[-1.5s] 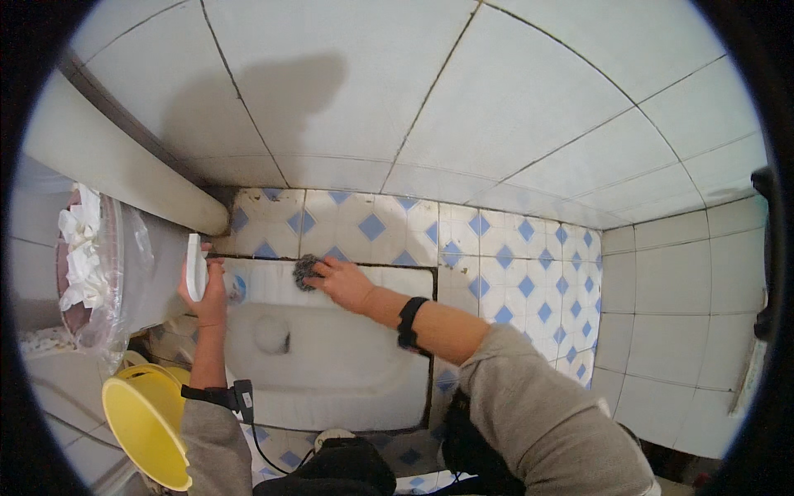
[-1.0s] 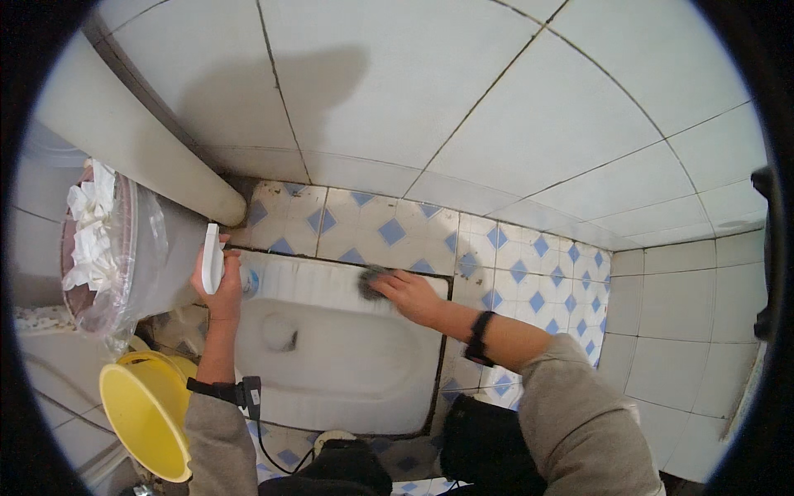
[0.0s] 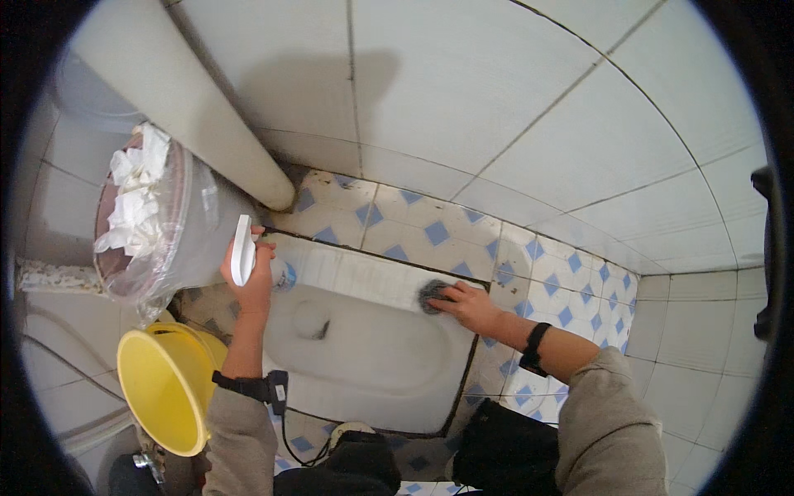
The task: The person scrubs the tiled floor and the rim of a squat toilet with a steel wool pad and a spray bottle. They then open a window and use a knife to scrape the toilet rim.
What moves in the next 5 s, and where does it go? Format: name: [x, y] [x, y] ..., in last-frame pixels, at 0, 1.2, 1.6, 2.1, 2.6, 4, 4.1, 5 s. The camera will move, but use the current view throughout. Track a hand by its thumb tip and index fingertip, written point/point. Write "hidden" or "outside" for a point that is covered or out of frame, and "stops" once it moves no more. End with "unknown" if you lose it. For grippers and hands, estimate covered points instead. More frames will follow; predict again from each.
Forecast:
steel wool pad: [432, 295] [296, 248] [497, 261] [333, 204] [524, 259] [496, 229] [453, 219] [441, 235]
white spray bottle: [253, 258] [263, 292] [271, 252] [255, 256] [258, 251] [266, 252] [268, 251] [270, 247]
left hand: [262, 246]/[259, 231] [273, 284]/[257, 256] [278, 243]/[274, 227] [262, 245]/[257, 232] [267, 240]/[264, 227] [275, 244]/[275, 229] stops
right hand: [451, 310]/[425, 301] [315, 262]/[298, 252] [508, 283]/[495, 265] [345, 225]/[333, 211] [528, 281]/[520, 265] [504, 247]/[495, 226] [465, 240]/[452, 218] [455, 252]/[442, 235]

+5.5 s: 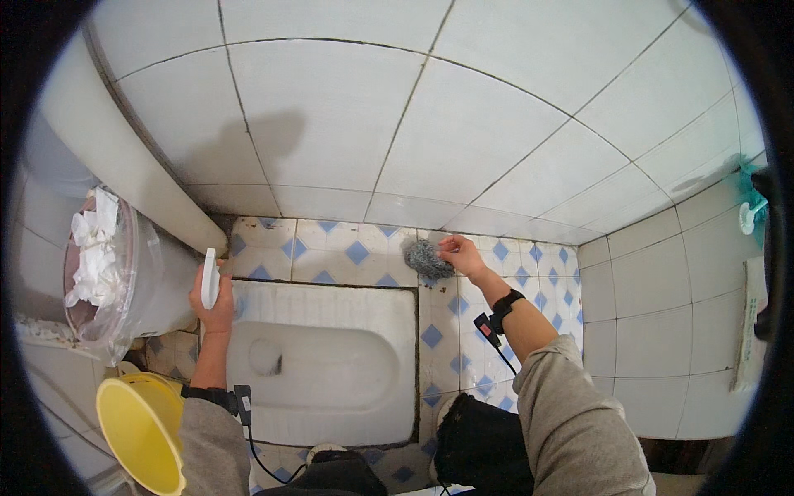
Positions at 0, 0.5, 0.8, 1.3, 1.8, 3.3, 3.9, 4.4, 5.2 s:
steel wool pad: [427, 258] [391, 275] [382, 266] [479, 249] [436, 243] [401, 286] [421, 238] [316, 233] [295, 268]
right hand: [436, 255]/[436, 245] [410, 269]/[397, 253] [392, 281]/[388, 254] [486, 264]/[484, 244] [446, 256]/[434, 243] [421, 297]/[402, 286] [429, 248]/[420, 234] [331, 245]/[318, 233] [311, 280]/[295, 270]

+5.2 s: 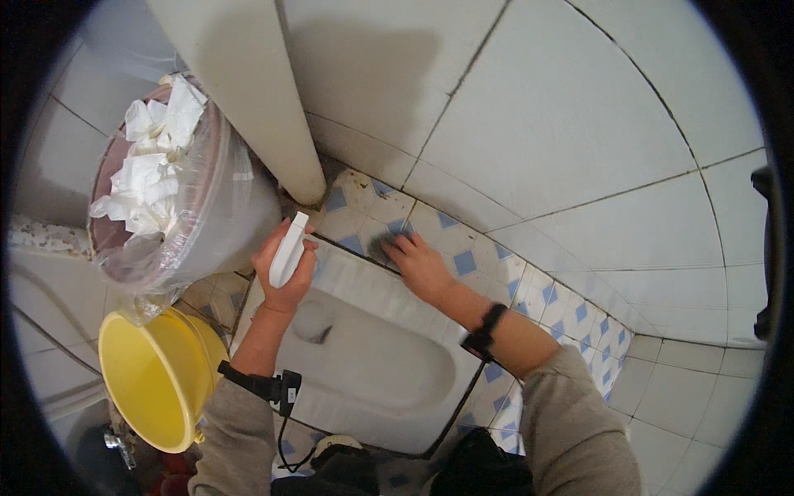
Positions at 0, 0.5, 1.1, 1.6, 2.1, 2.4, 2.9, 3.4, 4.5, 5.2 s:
steel wool pad: [387, 247] [349, 210] [325, 208] [322, 224] [405, 259] [340, 184] [373, 229] [401, 271] [340, 187] [342, 227]
right hand: [401, 267]/[387, 250] [368, 226]/[360, 219] [343, 220]/[330, 212] [336, 236]/[326, 227] [421, 272]/[405, 258] [351, 205]/[340, 195] [385, 241]/[374, 233] [413, 286]/[397, 274] [356, 203]/[344, 191] [358, 238]/[348, 231]

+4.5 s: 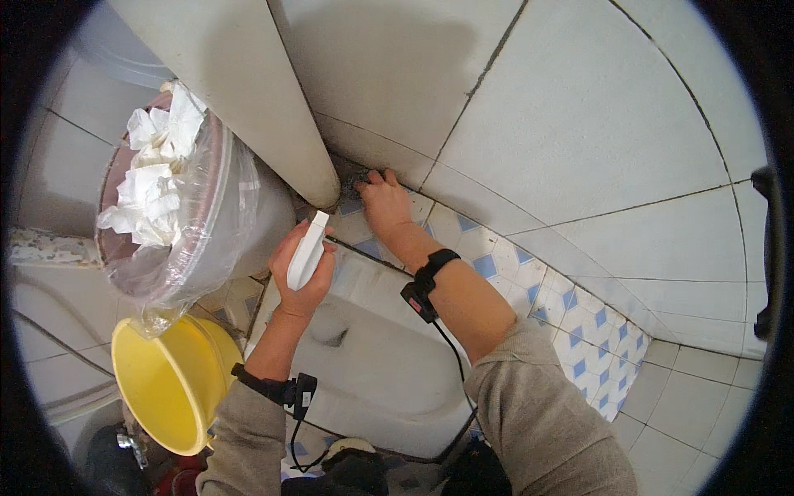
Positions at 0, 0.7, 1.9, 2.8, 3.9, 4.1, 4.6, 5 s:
steel wool pad: [356, 187] [358, 228] [386, 201] [427, 288] [397, 288] [326, 245] [324, 239] [322, 239]
white spray bottle: [308, 253] [306, 257] [305, 258] [304, 254] [273, 413] [278, 418] stops
left hand: [323, 252]/[322, 236] [321, 253]/[314, 228] [317, 255]/[310, 228] [321, 250]/[312, 226] [287, 406]/[285, 398] stops
right hand: [373, 203]/[360, 191] [375, 240]/[365, 232] [399, 222]/[389, 209] [438, 300]/[425, 287] [403, 295]/[399, 288] [341, 254]/[336, 245] stops

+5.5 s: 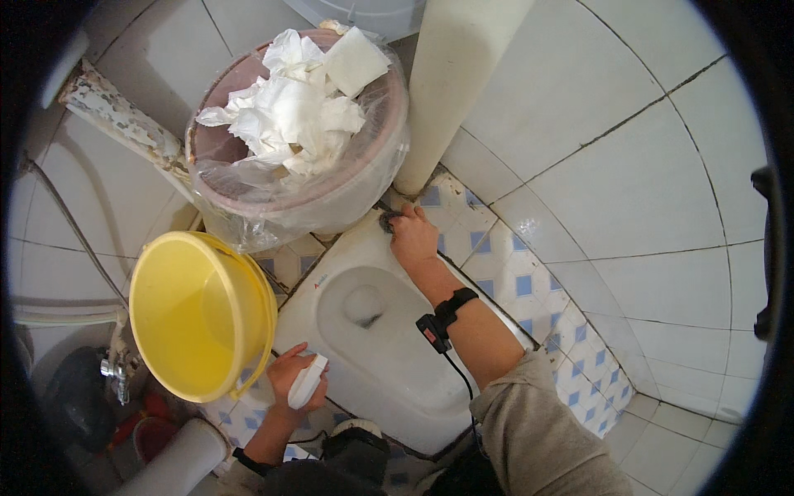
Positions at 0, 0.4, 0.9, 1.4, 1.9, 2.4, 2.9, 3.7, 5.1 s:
steel wool pad: [390, 221] [417, 245] [462, 293] [508, 344] [457, 293] [433, 289] [486, 315] [422, 248] [476, 268]
white spray bottle: [306, 381] [307, 384] [305, 380] [297, 375] [294, 365] [300, 373] [300, 375] [306, 372] [327, 380]
left hand: [320, 374]/[322, 363] [320, 376]/[322, 365] [317, 374]/[320, 366] [310, 367]/[313, 362] [307, 359]/[302, 341] [314, 365]/[315, 357] [313, 367]/[317, 362] [320, 367]/[322, 357] [348, 375]/[351, 364]
right hand: [403, 238]/[399, 233] [422, 255]/[418, 249] [464, 307]/[460, 294] [512, 360]/[508, 345] [470, 312]/[466, 302] [447, 308]/[438, 298] [487, 324]/[485, 314] [430, 262]/[429, 254] [482, 288]/[475, 272]

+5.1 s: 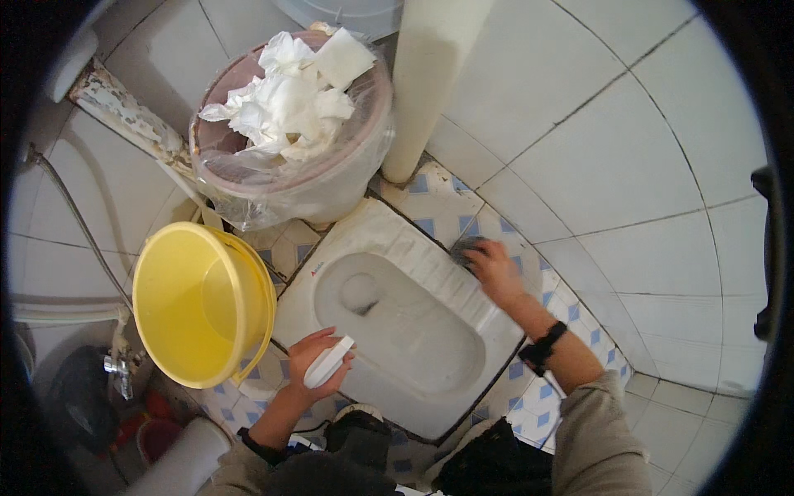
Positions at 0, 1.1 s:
steel wool pad: [466, 252] [545, 290]
white spray bottle: [326, 362] [520, 237]
left hand: [347, 357]/[349, 345] [502, 280]/[507, 227]
right hand: [473, 270]/[466, 255] [542, 336]/[541, 315]

